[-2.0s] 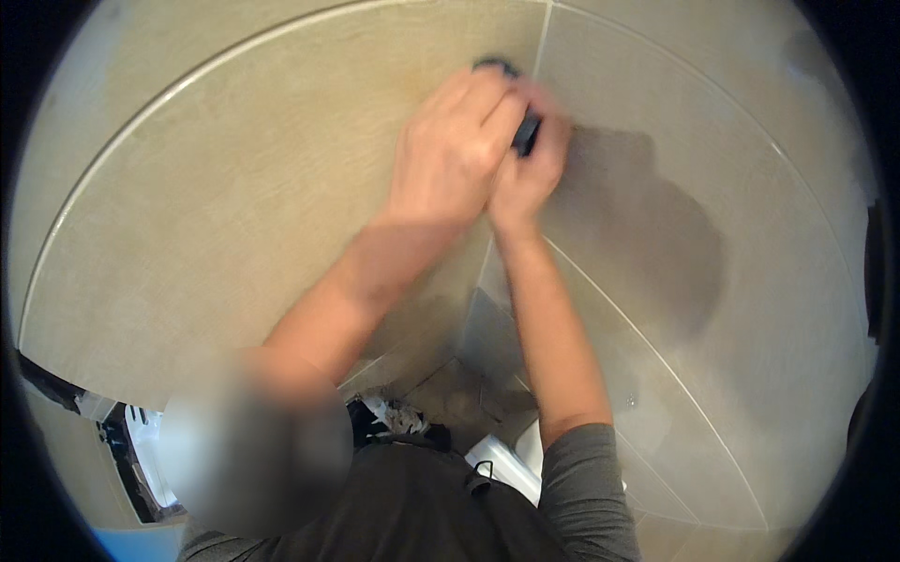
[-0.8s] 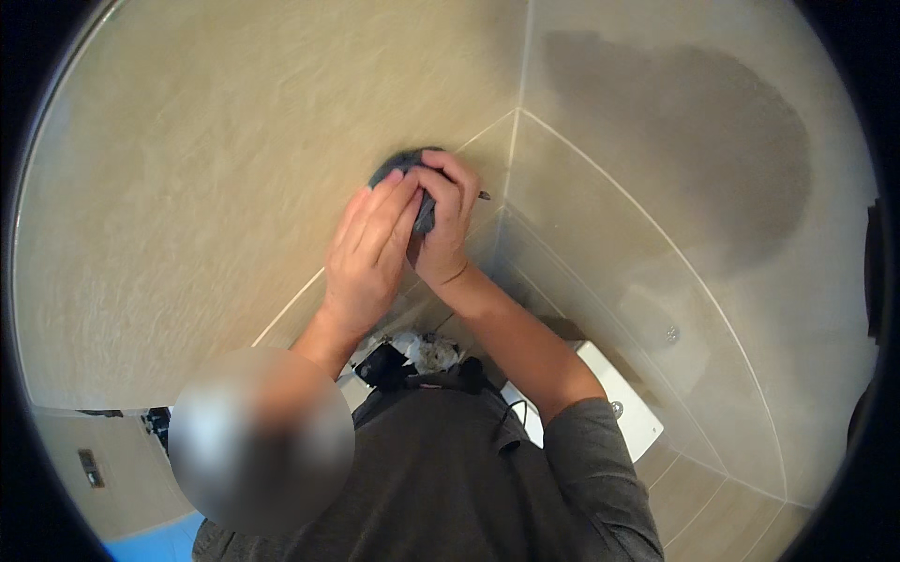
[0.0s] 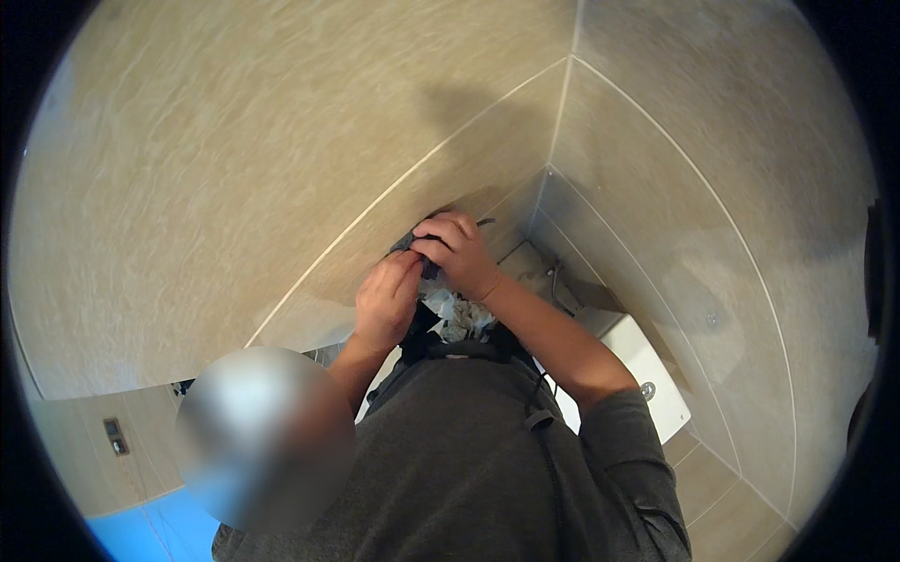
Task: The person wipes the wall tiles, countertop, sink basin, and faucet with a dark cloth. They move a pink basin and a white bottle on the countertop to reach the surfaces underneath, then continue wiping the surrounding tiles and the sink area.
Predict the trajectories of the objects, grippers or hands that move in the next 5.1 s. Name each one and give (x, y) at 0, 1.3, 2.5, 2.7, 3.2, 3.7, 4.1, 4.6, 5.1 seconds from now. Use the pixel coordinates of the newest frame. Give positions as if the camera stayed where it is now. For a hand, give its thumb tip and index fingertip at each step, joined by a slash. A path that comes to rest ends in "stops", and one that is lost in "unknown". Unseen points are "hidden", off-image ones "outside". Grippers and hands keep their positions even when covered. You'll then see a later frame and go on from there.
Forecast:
dark gray cloth: (422, 244) (535, 104) (501, 200) (482, 229) (468, 231) (591, 78) (614, 70) (618, 69) (631, 43)
left hand: (413, 278)/(418, 261) (523, 150)/(541, 126) (488, 232)/(501, 211) (466, 255)/(480, 235) (455, 254)/(468, 230) (588, 118)/(584, 79) (611, 116)/(607, 68) (614, 99)/(615, 59) (628, 68)/(629, 32)
right hand: (423, 253)/(412, 243) (527, 120)/(541, 95) (502, 206)/(508, 188) (482, 236)/(484, 215) (472, 247)/(469, 215) (602, 108)/(593, 73) (625, 101)/(620, 60) (630, 97)/(628, 54) (641, 76)/(642, 34)

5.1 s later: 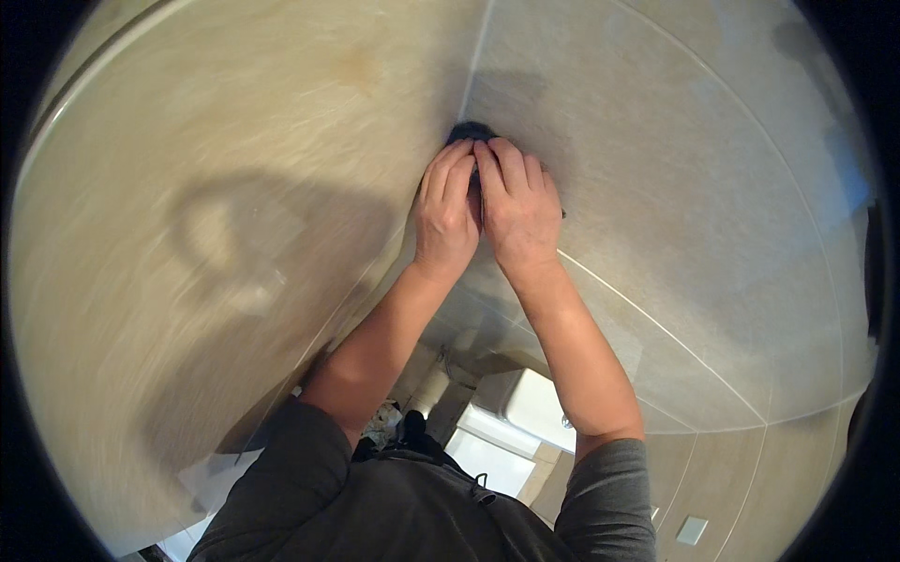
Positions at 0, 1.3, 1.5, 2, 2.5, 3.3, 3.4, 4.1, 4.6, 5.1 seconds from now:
dark gray cloth: (474, 152) (568, 2) (544, 19) (536, 241) (571, 207) (564, 180) (598, 138) (685, 85) (616, 211) (651, 242)
left hand: (472, 175)/(472, 143) (540, 29)/outside (536, 27)/outside (515, 264)/(534, 242) (546, 231)/(570, 210) (542, 198)/(568, 176) (570, 163)/(602, 138) (648, 77)/(694, 47) (582, 231)/(613, 218) (627, 261)/(645, 252)
right hand: (484, 179)/(483, 142) (574, 29)/outside (568, 32)/outside (543, 262)/(543, 234) (574, 235)/(580, 204) (571, 209)/(575, 172) (608, 175)/(611, 134) (686, 95)/(698, 49) (622, 239)/(623, 211) (645, 269)/(652, 246)

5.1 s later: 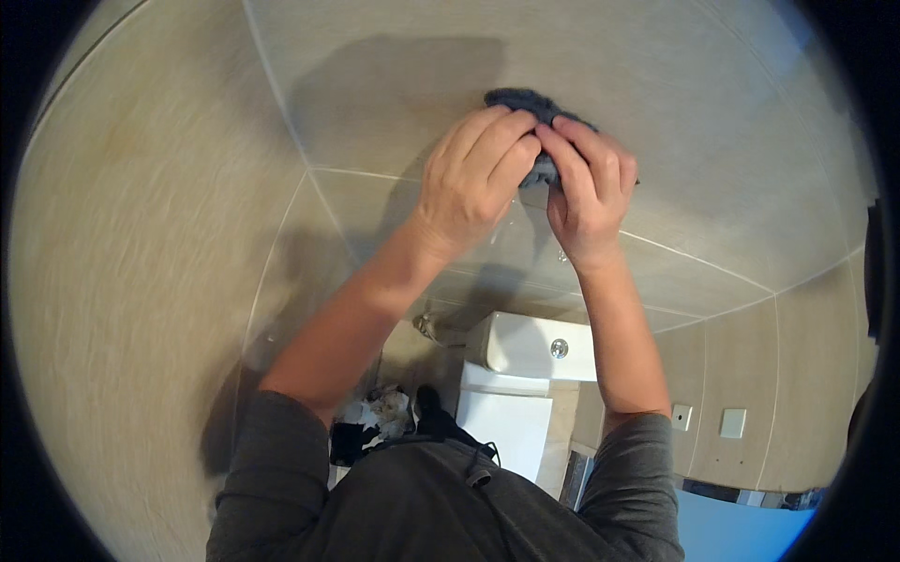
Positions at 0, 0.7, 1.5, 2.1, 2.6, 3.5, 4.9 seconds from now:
dark gray cloth: (537, 132) (559, 68) (556, 85) (633, 93) (551, 232) (643, 195) (671, 167)
left hand: (518, 164)/(531, 145) (533, 105)/(557, 75) (533, 108)/(560, 83) (591, 109)/(633, 97) (529, 247)/(547, 237) (617, 226)/(638, 213) (648, 187)/(682, 176)
right hand: (547, 166)/(537, 136) (573, 109)/(562, 66) (579, 106)/(565, 72) (634, 123)/(643, 85) (558, 251)/(556, 230) (632, 226)/(650, 197) (662, 194)/(685, 159)

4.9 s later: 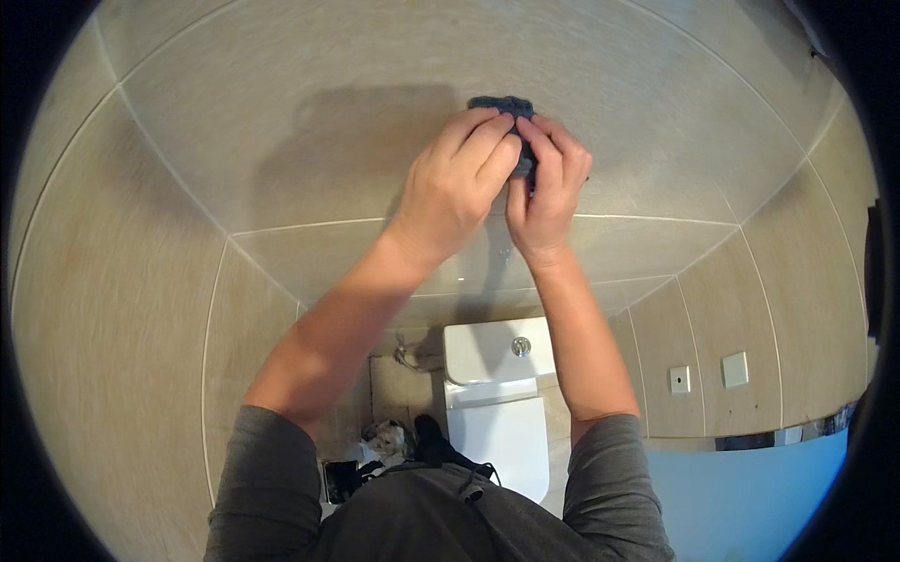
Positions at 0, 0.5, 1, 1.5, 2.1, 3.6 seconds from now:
dark gray cloth: (512, 131) (515, 67) (607, 67) (548, 198) (580, 215) (663, 79)
left hand: (495, 158)/(516, 134) (496, 96)/(522, 67) (585, 61)/(608, 37) (525, 221)/(542, 209) (563, 235)/(578, 224) (667, 76)/(679, 68)
right hand: (523, 160)/(523, 117) (523, 102)/(524, 54) (607, 72)/(616, 23) (549, 216)/(549, 190) (577, 234)/(584, 209) (679, 86)/(690, 49)

